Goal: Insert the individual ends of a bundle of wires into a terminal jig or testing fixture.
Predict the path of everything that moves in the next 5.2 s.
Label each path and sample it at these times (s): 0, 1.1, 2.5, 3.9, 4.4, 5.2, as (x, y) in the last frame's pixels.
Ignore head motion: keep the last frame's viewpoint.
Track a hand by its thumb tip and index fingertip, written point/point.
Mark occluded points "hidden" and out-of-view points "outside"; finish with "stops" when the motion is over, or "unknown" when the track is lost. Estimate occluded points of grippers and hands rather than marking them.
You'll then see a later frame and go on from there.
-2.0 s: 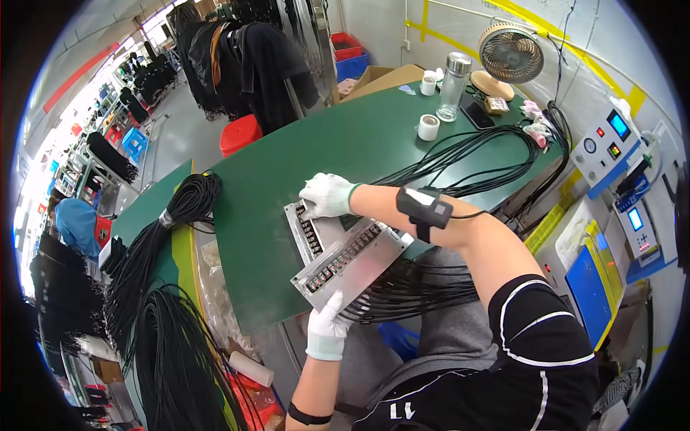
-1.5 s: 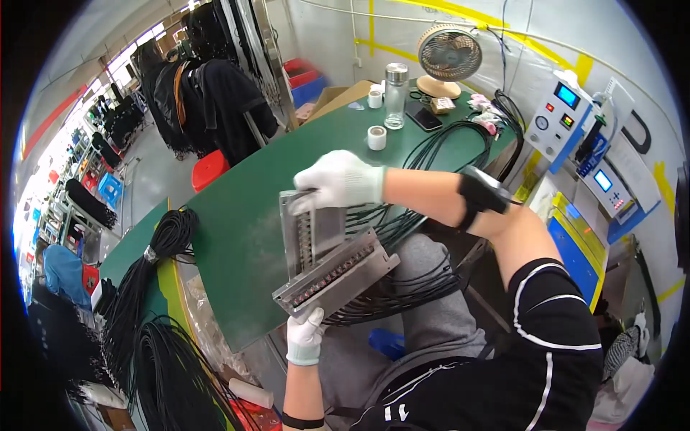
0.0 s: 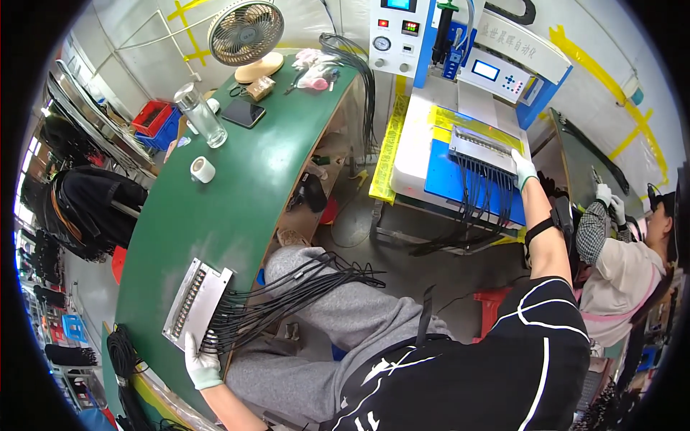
metal terminal jig: (483, 151) (486, 152) (490, 125) (490, 125) hidden hidden
metal terminal jig with hinged lid: (197, 305) (199, 302) (217, 293) (219, 304) (218, 317) (219, 319)
bundle of black cables: (291, 296) (296, 291) (298, 288) (295, 287) (273, 289) (271, 289)
left hand: (187, 332)/(192, 320) (186, 332)/(190, 318) (221, 335)/(196, 327) (226, 350)/(189, 335) (235, 338)/(199, 322) (239, 339)/(202, 321)
right hand: (513, 146)/(517, 142) (516, 153)/(522, 159) (250, 228)/(256, 231) (284, 284)/(273, 271) (254, 320)/(253, 320) (262, 321)/(269, 326)

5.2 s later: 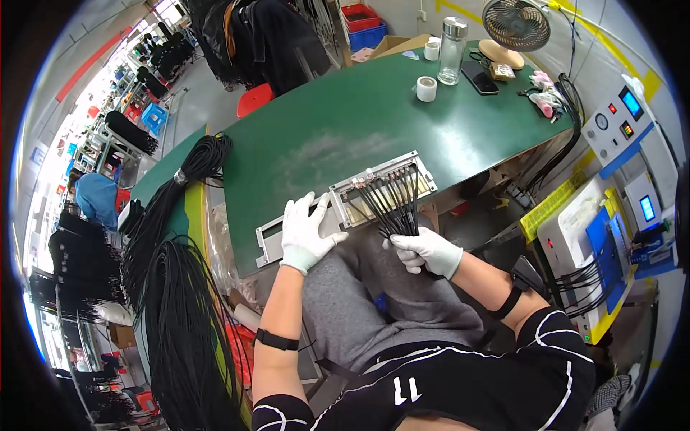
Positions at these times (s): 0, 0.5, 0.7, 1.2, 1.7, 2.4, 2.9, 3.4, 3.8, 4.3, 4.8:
bundle of black cables: (401, 221) (403, 226) (395, 244) (382, 254) (322, 175) (320, 118) stops
left hand: (342, 236)/(324, 195) (345, 236)/(324, 196) (345, 235)/(326, 195) (392, 273)/(405, 227) (182, 207)/(189, 200) (237, 197)/(241, 203) (293, 263)/(284, 261) (184, 255)/(172, 262) (169, 240)/(163, 248) (151, 254)/(157, 248) (154, 246)/(160, 245)
right hand: (393, 238)/(390, 247) (392, 240)/(389, 251) (383, 263)/(382, 273) (400, 289)/(401, 286) (442, 132)/(437, 123) (362, 155)/(348, 124) (382, 198)/(360, 177) (364, 186)/(348, 162) (361, 183)/(346, 163) (365, 177)/(352, 159) (365, 175)/(353, 159)

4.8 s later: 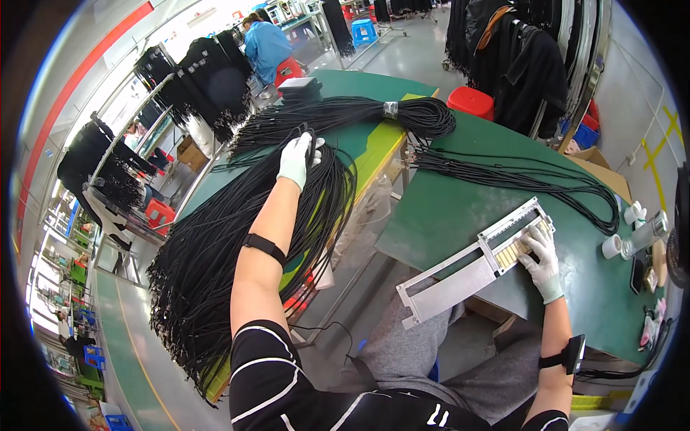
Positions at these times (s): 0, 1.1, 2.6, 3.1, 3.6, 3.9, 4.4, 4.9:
bundle of black cables: (261, 210) (245, 225) (318, 201) (561, 294) (586, 298) (574, 296) (576, 284) (574, 282)
left hand: (305, 133)/(310, 138) (288, 154)/(288, 163) (145, 197)/(144, 179) (470, 224)/(465, 218) (502, 248)/(520, 222) (442, 275)/(452, 242) (466, 267)/(467, 253) (479, 246)/(474, 245)
right hand: (520, 259)/(524, 238) (511, 218)/(497, 210) (602, 133)/(586, 134) (647, 303)/(645, 303) (528, 272)/(546, 239) (511, 273)/(522, 250) (521, 259)/(527, 252) (517, 263)/(524, 256)

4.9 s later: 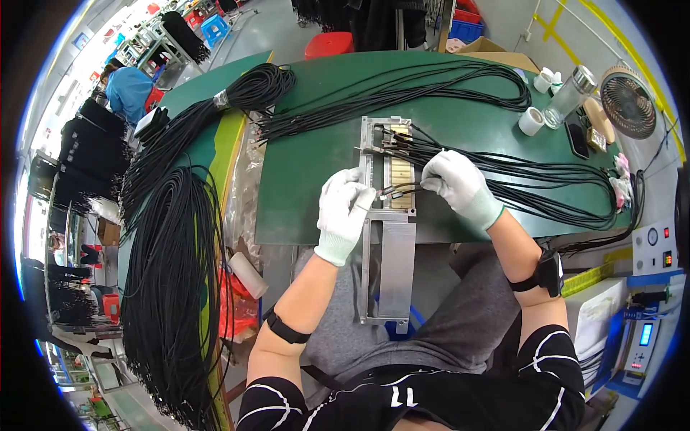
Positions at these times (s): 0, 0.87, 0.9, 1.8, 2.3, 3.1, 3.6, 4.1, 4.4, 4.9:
left hand: (367, 190)/(362, 192) (353, 193)/(355, 185) (353, 193)/(355, 185) (401, 222)/(401, 198) (388, 202)/(376, 198) (356, 186)/(359, 182) (399, 210)/(396, 194) (363, 181)/(356, 182) (367, 182)/(358, 185) (375, 193)/(375, 198)
right hand: (423, 187)/(428, 177) (421, 200)/(428, 197) (422, 200)/(429, 198) (421, 192)/(425, 184) (402, 204)/(405, 196) (410, 194)/(416, 191) (418, 166)/(423, 161) (428, 168)/(430, 163) (426, 183)/(427, 176) (399, 202)/(398, 188)

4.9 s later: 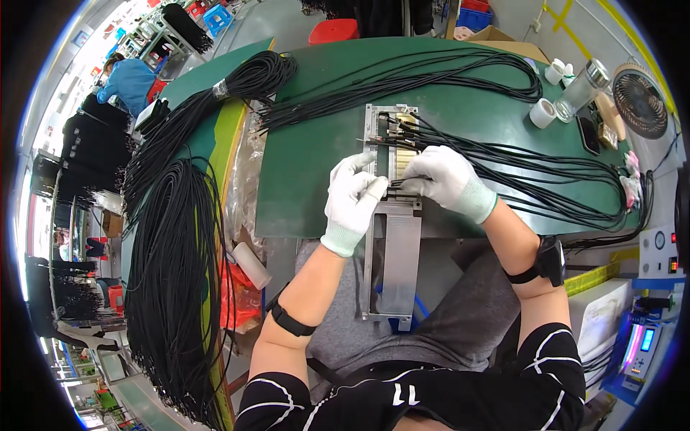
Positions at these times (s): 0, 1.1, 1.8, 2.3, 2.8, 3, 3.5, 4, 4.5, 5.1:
left hand: (379, 184)/(379, 189) (367, 177)/(368, 167) (390, 179)/(383, 171) (389, 181)/(383, 180) (387, 181)/(382, 178) (369, 175)/(365, 174) (361, 169)/(359, 164) (401, 189)/(401, 172) (363, 159)/(356, 160) (369, 169)/(366, 169)
right hand: (404, 194)/(404, 179) (421, 179)/(426, 176) (428, 162)/(430, 151) (400, 192)/(403, 180) (400, 188)/(406, 174) (413, 175)/(416, 166) (423, 165)/(427, 162) (427, 153)/(432, 144) (431, 157)/(435, 151) (408, 171)/(410, 163)

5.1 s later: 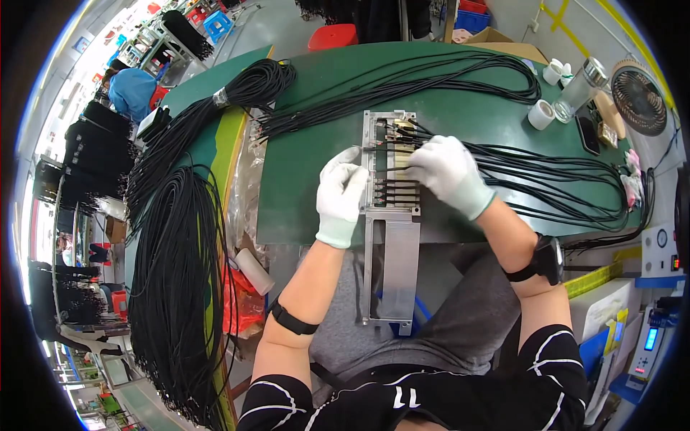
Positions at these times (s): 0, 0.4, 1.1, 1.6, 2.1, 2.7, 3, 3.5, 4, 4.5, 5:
left hand: (368, 176)/(365, 176) (358, 169)/(357, 165) (404, 186)/(399, 170) (362, 163)/(356, 164) (359, 165)/(354, 169) (355, 161)/(356, 160) (394, 177)/(394, 163) (395, 182)/(398, 166) (382, 163)/(374, 165) (358, 155)/(356, 153) (361, 157)/(363, 153)
right hand: (407, 177)/(409, 169) (423, 170)/(424, 166) (422, 162)/(426, 155) (429, 162)/(431, 152) (418, 169)/(420, 162) (423, 158)/(427, 155) (420, 163)/(424, 157) (434, 135)/(439, 126) (410, 164)/(414, 153) (416, 159)/(420, 155) (416, 157)/(422, 154)

